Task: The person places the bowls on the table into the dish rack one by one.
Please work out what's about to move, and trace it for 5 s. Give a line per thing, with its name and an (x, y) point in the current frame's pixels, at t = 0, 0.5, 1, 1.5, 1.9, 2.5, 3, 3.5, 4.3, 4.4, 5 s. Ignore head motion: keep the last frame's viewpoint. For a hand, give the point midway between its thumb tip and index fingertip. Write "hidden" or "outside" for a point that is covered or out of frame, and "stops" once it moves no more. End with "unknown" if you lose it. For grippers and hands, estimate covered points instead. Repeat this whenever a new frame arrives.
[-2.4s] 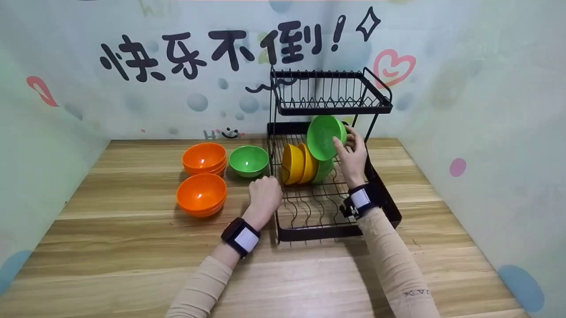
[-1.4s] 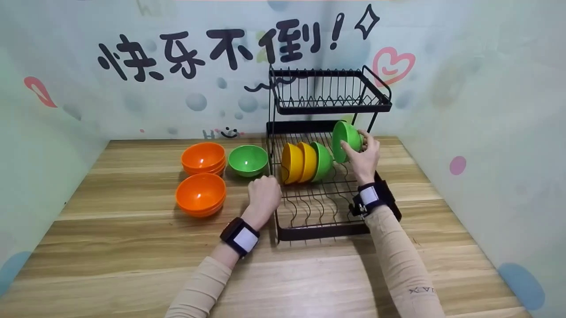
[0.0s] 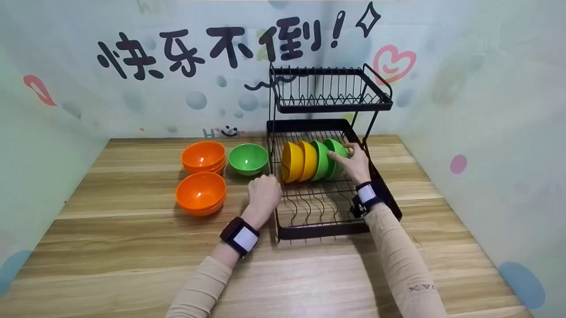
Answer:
green plastic bowl: (249, 159) (249, 159) (249, 159) (249, 159) (249, 159) (249, 159) (247, 156) (248, 157) (253, 152) (255, 150) (283, 151)
left hand: (273, 178) (272, 177) (272, 177) (272, 177) (272, 176) (265, 160) (257, 161) (258, 163) (259, 162) (262, 162) (285, 165)
right hand: (335, 142) (335, 144) (335, 143) (335, 143) (336, 141) (342, 137) (338, 139) (333, 144) (332, 141) (329, 142) (312, 144)

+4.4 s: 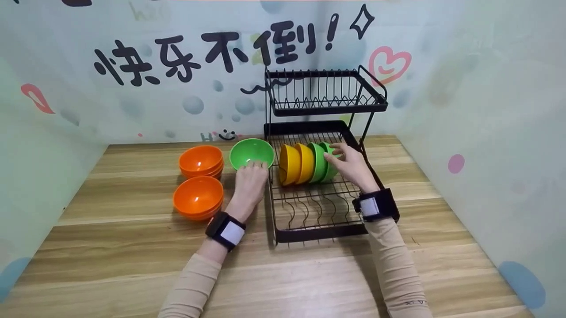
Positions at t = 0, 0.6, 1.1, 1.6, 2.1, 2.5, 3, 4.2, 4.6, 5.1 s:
green plastic bowl: (251, 154) (280, 153) (297, 156) (306, 159) (310, 161) (317, 158) (332, 149) (358, 146) (356, 145) (349, 151)
left hand: (259, 165) (281, 168) (296, 172) (302, 176) (303, 177) (297, 170) (271, 165) (270, 177) stops
right hand: (326, 144) (308, 147) (310, 144) (313, 143) (316, 142) (324, 137) (343, 129) (366, 127) (359, 125) (352, 130)

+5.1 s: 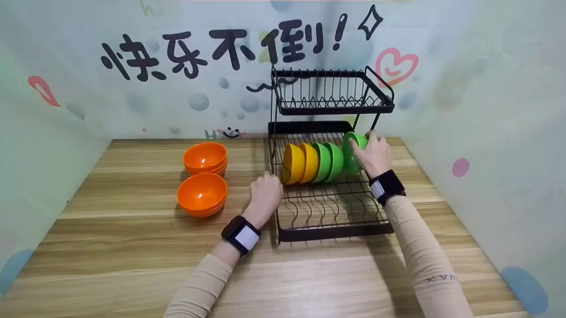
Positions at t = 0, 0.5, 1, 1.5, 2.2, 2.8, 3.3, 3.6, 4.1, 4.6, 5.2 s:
green plastic bowl: (354, 152) (349, 157) (347, 160) (346, 160) (345, 160) (345, 155) stops
left hand: (275, 178) (274, 177) (274, 177) (274, 178) (274, 178) (274, 178) (274, 178) (274, 178) (268, 174) (223, 171) (226, 182)
right hand: (357, 131) (351, 136) (348, 139) (346, 138) (346, 137) (342, 133) (333, 138) (328, 145) (326, 148) stops

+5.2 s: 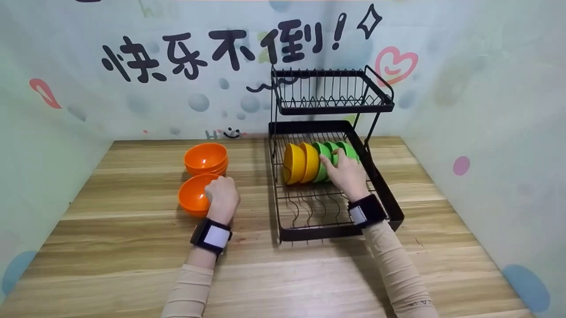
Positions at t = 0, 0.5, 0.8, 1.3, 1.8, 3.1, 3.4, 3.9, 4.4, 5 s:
orange plastic bowl: (200, 193) (201, 192) (207, 183) (236, 163) (274, 158) (305, 164) (311, 163) (312, 173) (308, 189) (303, 198)
left hand: (227, 182) (228, 178) (233, 175) (252, 167) (281, 170) (303, 179) (296, 173) (277, 177) (275, 184) (275, 184)
right hand: (325, 149) (326, 148) (326, 148) (321, 146) (311, 148) (315, 153) (323, 148) (322, 151) (312, 162) (304, 174)

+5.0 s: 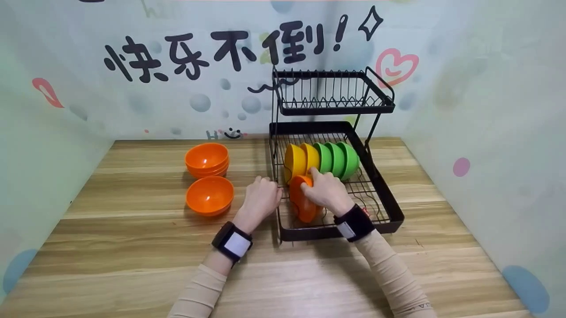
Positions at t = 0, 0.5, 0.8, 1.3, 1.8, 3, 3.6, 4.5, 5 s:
orange plastic bowl: (210, 195) (210, 195) (210, 195) (210, 195) (210, 195) (207, 195) (214, 187) (256, 157) (281, 152)
left hand: (276, 184) (276, 184) (276, 184) (276, 184) (273, 181) (237, 182) (243, 177) (264, 168) (281, 169)
right hand: (305, 174) (301, 174) (299, 170) (300, 164) (307, 160) (306, 162) (308, 162) (304, 156) (310, 145)

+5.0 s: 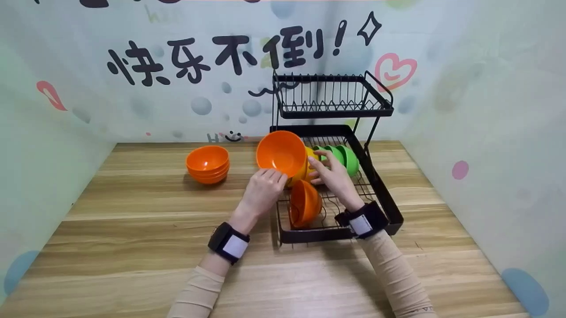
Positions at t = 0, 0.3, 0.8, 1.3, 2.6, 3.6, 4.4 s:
orange plastic bowl: (281, 155) (294, 158) (305, 162) (309, 161) (329, 169) (324, 200) (324, 202)
left hand: (281, 171) (290, 174) (299, 178) (300, 177) (277, 187) stops
right hand: (310, 148) (312, 146) (315, 148) (319, 148) (338, 148) (319, 176) (314, 174)

